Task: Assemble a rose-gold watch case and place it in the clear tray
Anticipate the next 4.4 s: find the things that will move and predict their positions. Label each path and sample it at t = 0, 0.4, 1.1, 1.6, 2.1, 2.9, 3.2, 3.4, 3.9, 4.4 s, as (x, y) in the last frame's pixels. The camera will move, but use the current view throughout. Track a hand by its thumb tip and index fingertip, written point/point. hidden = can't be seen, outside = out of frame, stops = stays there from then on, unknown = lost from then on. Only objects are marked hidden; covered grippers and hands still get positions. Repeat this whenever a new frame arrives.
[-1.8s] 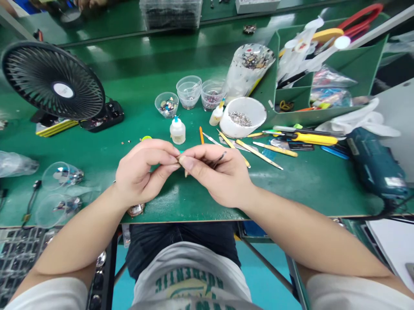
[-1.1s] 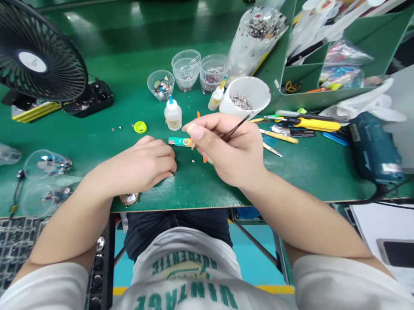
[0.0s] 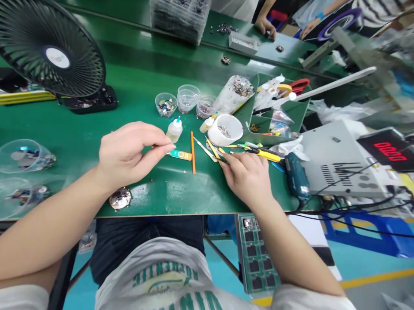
orange stick tool: (193, 152) (193, 152) (155, 126) (150, 123) (152, 123) (152, 124) (153, 122) (180, 117) (223, 132) (217, 136)
tiny rose-gold watch pusher pin: (174, 145) (148, 117) hidden hidden hidden hidden hidden hidden (178, 154) (179, 156)
left hand: (170, 147)/(170, 149) (149, 117)/(142, 114) (90, 76)/(80, 75) (87, 69)/(83, 72) (94, 74)/(85, 71) (105, 78)/(82, 71) (101, 76)/(86, 74) (110, 85)/(97, 83) (177, 161)/(168, 158) (184, 165)/(177, 158)
right hand: (223, 161)/(223, 155) (193, 160)/(199, 165) (146, 130)/(141, 123) (141, 129)/(139, 127) (142, 128)/(140, 127) (141, 130)/(140, 129) (142, 128)/(142, 126) (161, 112)/(167, 109) (233, 120)/(219, 131) (213, 132)/(213, 133)

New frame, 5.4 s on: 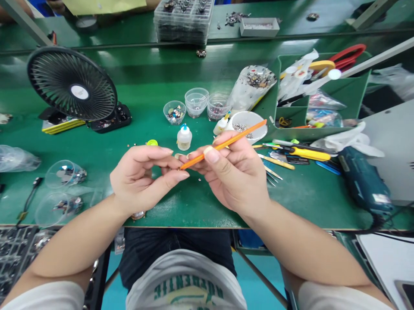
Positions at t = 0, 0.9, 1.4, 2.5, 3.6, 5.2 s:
orange stick tool: (223, 145) (235, 145) (243, 147) (244, 147) (203, 167) hidden
left hand: (188, 175)/(175, 153) (186, 174)/(174, 143) (180, 175)/(174, 145) (183, 173)/(174, 143) (120, 113)/(104, 114) (141, 112)/(124, 102)
right hand: (205, 146)/(216, 144) (207, 153)/(222, 148) (208, 156)/(225, 149) (207, 157)/(224, 151) (175, 164)/(173, 164) unknown

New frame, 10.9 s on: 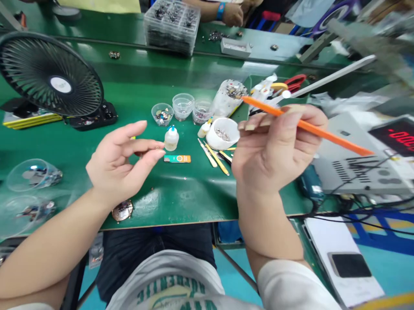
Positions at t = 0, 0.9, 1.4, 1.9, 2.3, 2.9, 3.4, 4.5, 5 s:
orange stick tool: (307, 127) (227, 136) stops
tiny rose-gold watch pusher pin: (164, 148) hidden hidden (165, 153) (175, 162) stops
left hand: (163, 152)/(148, 121) (145, 133)/(121, 109) (146, 134)/(124, 109) (168, 157)/(152, 122) (175, 165)/(169, 132) (175, 167)/(170, 132) (176, 168)/(170, 131) (175, 166)/(169, 132) (172, 162)/(173, 138)
right hand: (277, 114)/(249, 103) (198, 164)/(192, 161) (164, 188)/(164, 189) (178, 146)/(179, 150) (175, 162)/(176, 163) (176, 164)/(175, 164) (176, 164)/(172, 164) (178, 169)/(174, 168) (177, 162)/(178, 163)

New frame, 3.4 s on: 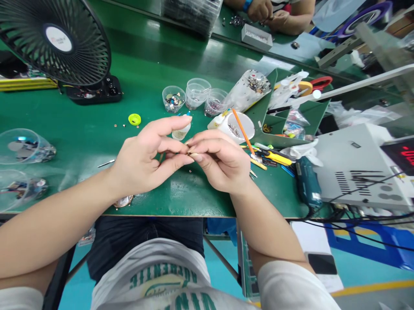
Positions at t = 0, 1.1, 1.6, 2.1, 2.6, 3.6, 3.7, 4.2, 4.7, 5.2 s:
rose-gold watch case: (123, 201) (123, 201) (123, 201) (123, 201) (123, 201) (123, 201) (123, 201) (117, 198) (137, 204) (146, 202)
tiny rose-gold watch pusher pin: (190, 153) (190, 156) (191, 152) (190, 148) (190, 146) (195, 144) (191, 145) (170, 159) (163, 179) (157, 187)
left hand: (189, 160)/(195, 115) (189, 157)/(191, 117) (188, 153)/(200, 124) (182, 147)/(211, 119) (178, 146)/(213, 125) (129, 127)/(114, 78) (128, 159)/(118, 122) (127, 200)/(118, 185) (149, 193)/(143, 183) (150, 192)/(151, 174)
right hand: (190, 155)/(188, 154) (193, 161)/(191, 160) (195, 153)/(193, 155) (192, 149)/(184, 153) (191, 147)/(186, 151) (192, 140)/(196, 144) (190, 141)/(193, 146) (168, 159)/(171, 161) (164, 178)/(168, 188) (157, 190)/(158, 192)

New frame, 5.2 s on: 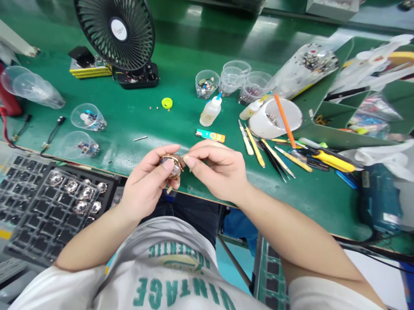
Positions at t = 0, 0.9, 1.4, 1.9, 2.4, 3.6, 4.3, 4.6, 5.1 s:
rose-gold watch case: (171, 166) (148, 159) (169, 170) (170, 172) (171, 173) (174, 176) stops
tiny rose-gold watch pusher pin: (182, 158) (192, 148) (182, 161) (181, 162) (181, 163) (184, 168) stops
left hand: (176, 160)/(178, 148) (152, 152)/(148, 132) (169, 166)/(168, 141) (171, 168)/(172, 145) (171, 168)/(172, 145) (171, 176)/(171, 150) (171, 175)/(173, 150) (172, 175)/(173, 150) (171, 179)/(171, 153)
right hand: (182, 160)/(182, 164) (193, 148)/(194, 159) (183, 163)/(182, 166) (182, 165)/(182, 166) (181, 167)/(181, 168) (187, 171)/(184, 172) (187, 173)/(181, 172) (187, 173)/(182, 171) (187, 174)/(184, 175)

